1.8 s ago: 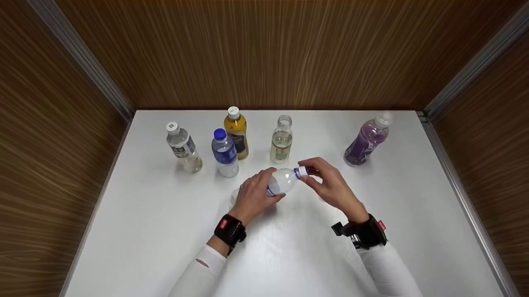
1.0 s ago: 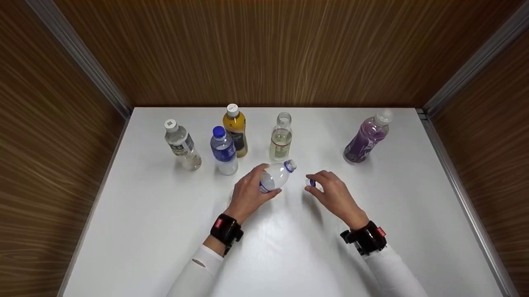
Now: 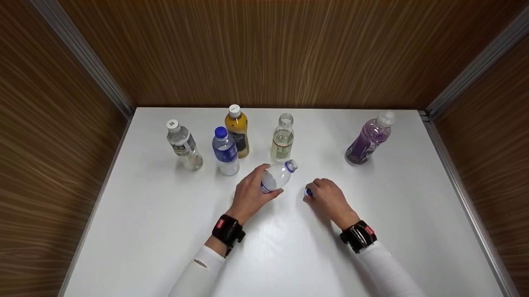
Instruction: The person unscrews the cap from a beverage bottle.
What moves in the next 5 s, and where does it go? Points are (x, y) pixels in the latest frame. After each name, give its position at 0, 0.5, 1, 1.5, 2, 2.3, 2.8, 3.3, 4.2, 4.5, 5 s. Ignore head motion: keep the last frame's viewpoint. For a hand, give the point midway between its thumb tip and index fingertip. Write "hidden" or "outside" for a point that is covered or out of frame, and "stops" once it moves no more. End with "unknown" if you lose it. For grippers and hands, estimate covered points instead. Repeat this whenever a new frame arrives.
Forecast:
clear water bottle with blue and white label: (266, 182) (268, 181) (273, 182) (275, 184) (279, 181) (292, 171) (311, 149) (312, 137) stops
left hand: (280, 176) (281, 175) (287, 177) (290, 178) (288, 176) (278, 174) (269, 175) stops
right hand: (311, 192) (311, 173) (306, 163) (295, 171) (299, 169) (315, 158) (327, 137) (321, 120) (326, 120) (342, 126) (386, 122)

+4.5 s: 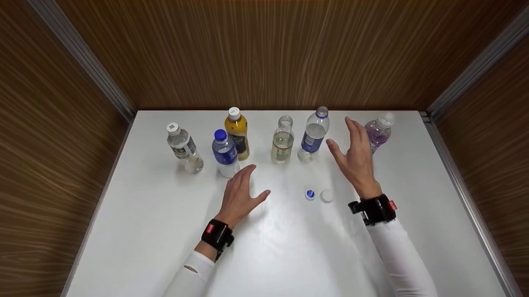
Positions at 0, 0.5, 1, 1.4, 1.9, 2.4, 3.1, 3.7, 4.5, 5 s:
purple drink bottle: (374, 139) (374, 139) (368, 143) (367, 142) (370, 145) (352, 153) (311, 163) (293, 170) (281, 179) (277, 183)
wide translucent bottle cap: (387, 120) (387, 120) (387, 120) (387, 120) (399, 125) (394, 133) (351, 147) (326, 154) (315, 160) (312, 165)
right hand: (342, 128) (386, 123) (386, 123) (381, 127) (385, 132) (373, 138) (333, 151) (308, 158) (325, 150) (310, 159)

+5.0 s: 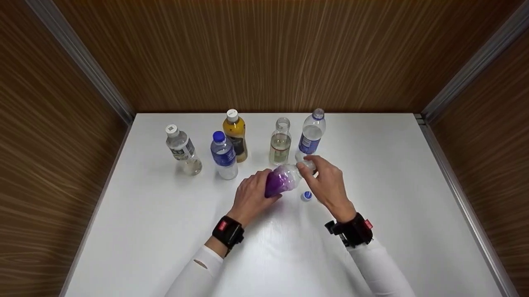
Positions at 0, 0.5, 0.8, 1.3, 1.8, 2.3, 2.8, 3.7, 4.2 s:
left hand: (280, 182) (285, 180) (287, 181) (288, 183) (288, 185) (289, 187) (288, 183) stops
right hand: (307, 160) (301, 167) stops

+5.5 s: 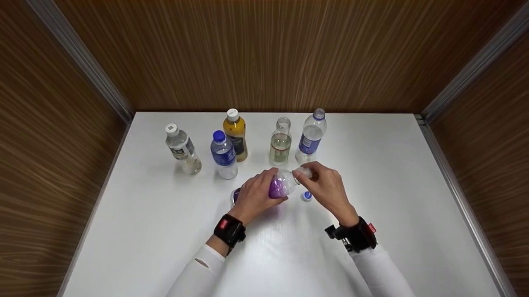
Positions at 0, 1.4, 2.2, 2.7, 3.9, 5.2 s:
wide translucent bottle cap: (305, 172) (306, 174) (304, 174) (306, 173) (308, 173) (294, 204)
left hand: (287, 182) (286, 183) (287, 183) (288, 183) (283, 182) (278, 176)
right hand: (303, 170) (303, 169) (301, 172) (304, 166) (306, 173) (295, 207)

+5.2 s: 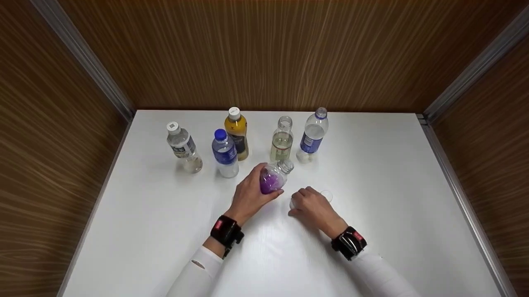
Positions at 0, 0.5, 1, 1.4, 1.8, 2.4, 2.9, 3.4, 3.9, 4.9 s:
purple drink bottle: (266, 183) (266, 183) (273, 183) (275, 183) (282, 180) (331, 157) (351, 144) (350, 141) stops
left hand: (279, 175) (279, 174) (286, 175) (288, 175) (288, 177) (264, 175) (249, 177) (234, 177) (229, 174) (230, 148)
right hand: (296, 206) (300, 183) (296, 169) (292, 169) (300, 166) (351, 144) (366, 133) (366, 123) (366, 122) (380, 138)

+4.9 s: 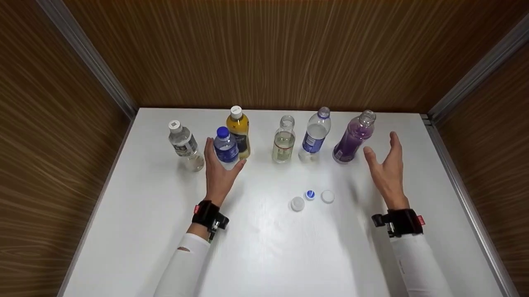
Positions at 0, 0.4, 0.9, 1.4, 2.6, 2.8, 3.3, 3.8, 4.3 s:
blue-capped water bottle with blue label: (227, 151) (226, 151) (225, 152) (232, 163) (271, 186) (272, 187) (272, 189) (274, 190) (275, 193)
left hand: (232, 147) (229, 142) (232, 144) (242, 156) (283, 179) (284, 181) (286, 183) (290, 184) (291, 189)
right hand: (384, 139) (390, 148) (379, 157) (368, 156) (302, 168) (301, 171) (300, 173) (302, 173) (301, 177)

